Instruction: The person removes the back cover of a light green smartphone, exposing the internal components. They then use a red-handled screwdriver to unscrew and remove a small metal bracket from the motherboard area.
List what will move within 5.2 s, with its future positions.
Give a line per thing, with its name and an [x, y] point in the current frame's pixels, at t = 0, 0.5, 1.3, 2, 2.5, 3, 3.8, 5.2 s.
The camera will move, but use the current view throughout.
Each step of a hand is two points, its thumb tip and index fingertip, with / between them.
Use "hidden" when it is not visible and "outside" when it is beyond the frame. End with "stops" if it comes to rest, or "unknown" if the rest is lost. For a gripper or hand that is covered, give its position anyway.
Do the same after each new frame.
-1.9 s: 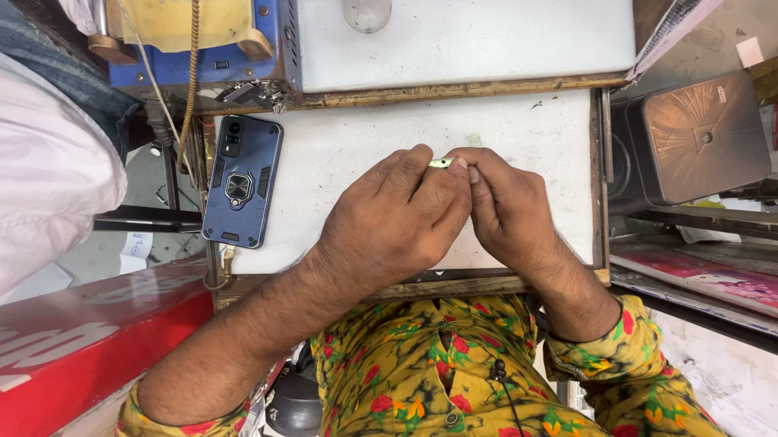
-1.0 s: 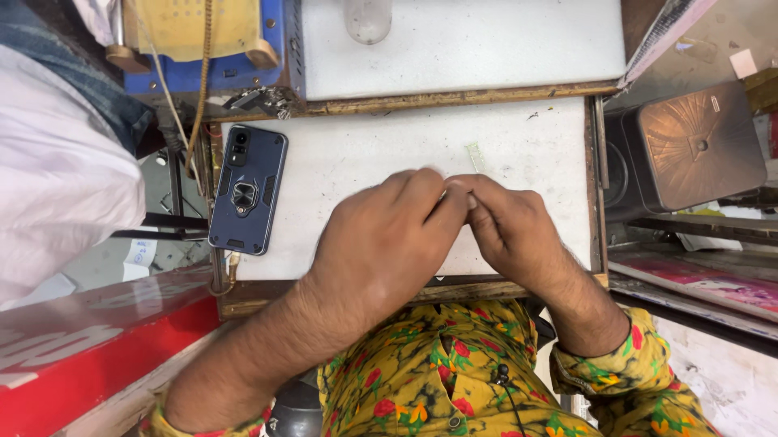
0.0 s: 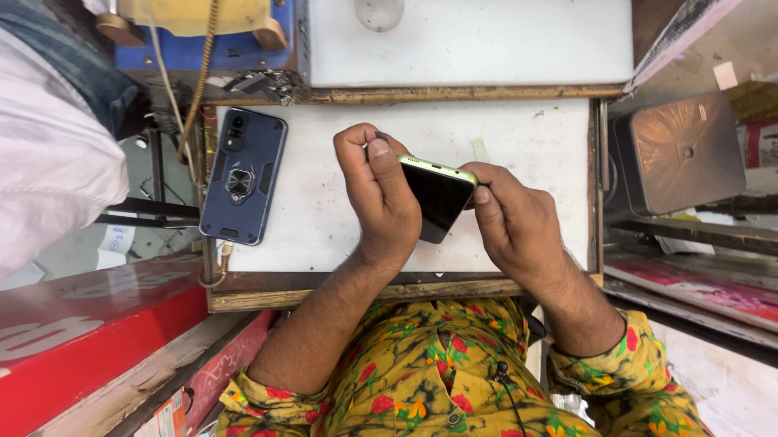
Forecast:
light green smartphone: [435, 197] [443, 201] [441, 201] [472, 152] [475, 153] [451, 126] [466, 137] [474, 161]
thin metal blade: [381, 135] [391, 155] [409, 189] hidden hidden hidden hidden hidden
left hand: [381, 145]/[387, 140] [391, 161]/[392, 156] [397, 184]/[395, 173] [450, 157]/[474, 124] [449, 163]/[471, 128] [473, 135]/[480, 119] [475, 159]/[487, 133] [456, 156]/[477, 135]
right hand: [476, 187]/[465, 170] [481, 200]/[465, 179] [485, 186]/[469, 167] [488, 147]/[482, 117] [489, 146]/[479, 117] [485, 139]/[481, 107] [490, 142]/[484, 113] [477, 156]/[472, 126]

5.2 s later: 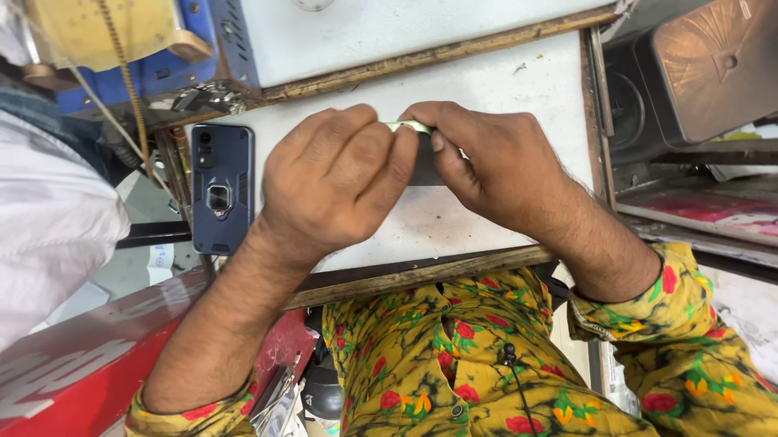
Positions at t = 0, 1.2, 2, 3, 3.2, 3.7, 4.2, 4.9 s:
light green smartphone: [421, 153] [376, 265] [420, 195] [413, 219] [417, 212] [414, 211] [420, 208] [423, 213]
left hand: [395, 153]/[406, 128] [339, 135]/[337, 133] [428, 206]/[423, 199] [376, 220]/[375, 201] [372, 212]/[370, 198] [383, 201]/[379, 189] [388, 210]/[381, 189] [382, 207]/[378, 195]
right hand: [430, 143]/[416, 111] [403, 238]/[392, 213] [417, 166]/[383, 171] [450, 216]/[411, 192] [417, 216]/[405, 182] [414, 224]/[410, 182] stops

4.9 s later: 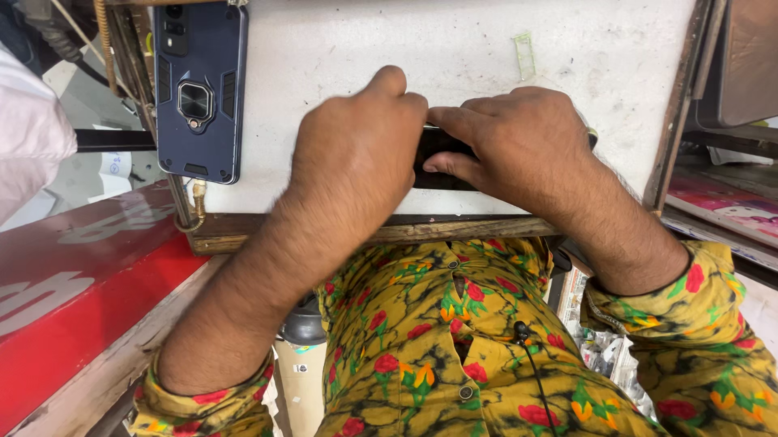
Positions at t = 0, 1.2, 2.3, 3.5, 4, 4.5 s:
light green smartphone: [452, 155] [402, 124] [507, 192] [431, 113] [487, 133] [488, 129]
left hand: [406, 141]/[403, 125] [443, 214]/[437, 186] [473, 128]/[479, 166] [332, 19]/[383, 48] [370, 97]/[385, 90] [422, 158]/[433, 113]
right hand: [436, 170]/[440, 119] [473, 184]/[475, 147] [535, 204]/[537, 181] [493, 193]/[481, 131] [574, 130]/[565, 112] [552, 107]/[546, 87]

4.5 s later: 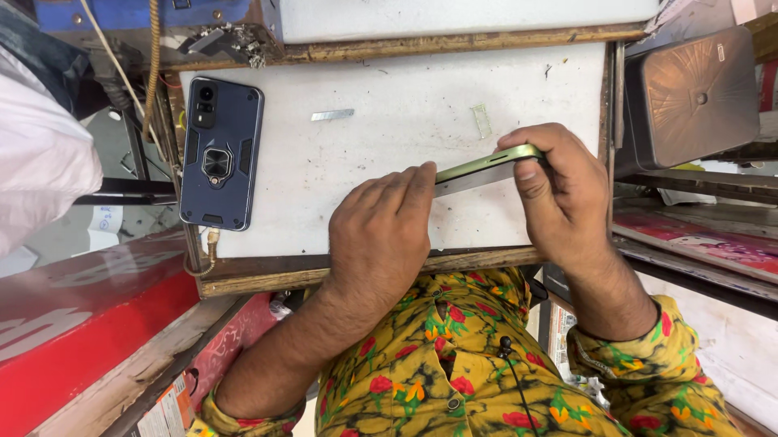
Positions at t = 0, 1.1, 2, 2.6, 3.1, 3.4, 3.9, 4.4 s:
light green smartphone: [468, 176] [453, 177] [419, 184] [416, 195] [420, 192] [423, 191] [446, 185] [446, 180]
left hand: [414, 201]/[423, 164] [388, 189]/[408, 140] [343, 213]/[356, 175] [361, 206]/[379, 165] [372, 193]/[368, 190] [378, 189]/[374, 183] [405, 194]/[400, 189] [380, 193]/[384, 189]
right hand: [518, 159]/[512, 143] [409, 195]/[451, 174] [429, 206]/[435, 181] [444, 213]/[448, 177] [441, 210]/[446, 174] [440, 209]/[448, 171] [442, 204]/[447, 169] [499, 184]/[499, 160]

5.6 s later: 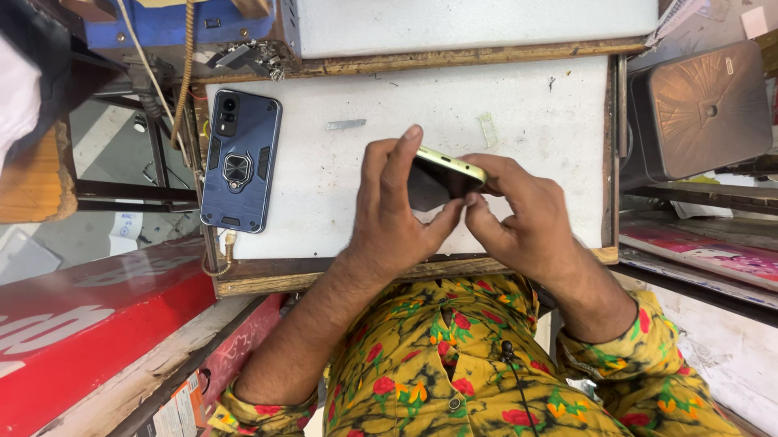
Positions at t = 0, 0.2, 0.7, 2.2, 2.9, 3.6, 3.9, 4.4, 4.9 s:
light green smartphone: [440, 178] [457, 190] [464, 190] [502, 273] [502, 281] [495, 316] [506, 305] [490, 188] [447, 181]
left hand: [460, 199]/[415, 132] [476, 209]/[427, 146] [482, 214]/[432, 129] [500, 247]/[524, 216] [500, 249]/[520, 222] [507, 259]/[509, 246] [513, 254]/[520, 237] [269, 51]/[259, 48] [399, 153]/[397, 168]
right hand: [470, 195]/[467, 159] [488, 208]/[484, 171] [497, 207]/[489, 162] [526, 248]/[505, 231] [522, 255]/[507, 246] [511, 264]/[513, 259] [535, 255]/[528, 248] [585, 184]/[561, 162] [514, 199]/[492, 175]

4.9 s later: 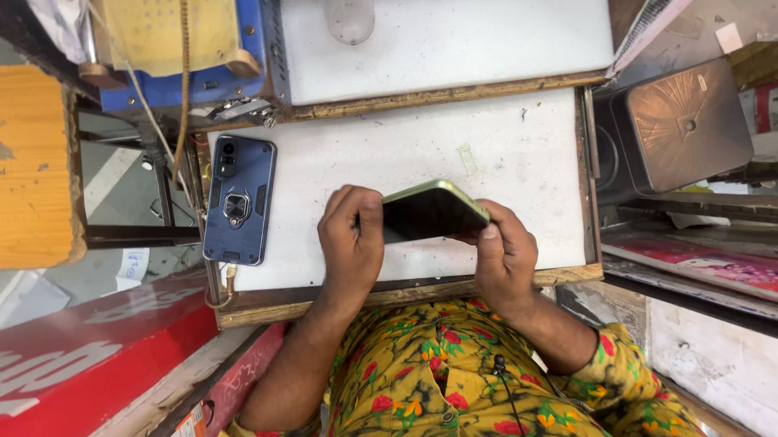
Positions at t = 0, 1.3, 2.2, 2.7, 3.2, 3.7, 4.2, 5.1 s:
light green smartphone: [428, 211] [435, 228] [425, 231] [407, 218] [386, 220] [381, 225] [388, 221] [384, 213]
left hand: [382, 189]/[382, 202] [419, 201]/[393, 211] [437, 180]/[406, 191] [385, 182]/[361, 166] [343, 160]/[332, 178] [335, 169]/[329, 186] [347, 160]/[338, 179] [338, 164]/[332, 180]
right hand: [489, 224]/[469, 203] [477, 238]/[454, 217] [459, 242]/[460, 233] [455, 235]/[431, 214] [450, 240]/[426, 216] [451, 239]/[429, 218] [452, 242]/[430, 219] [455, 227]/[437, 199]

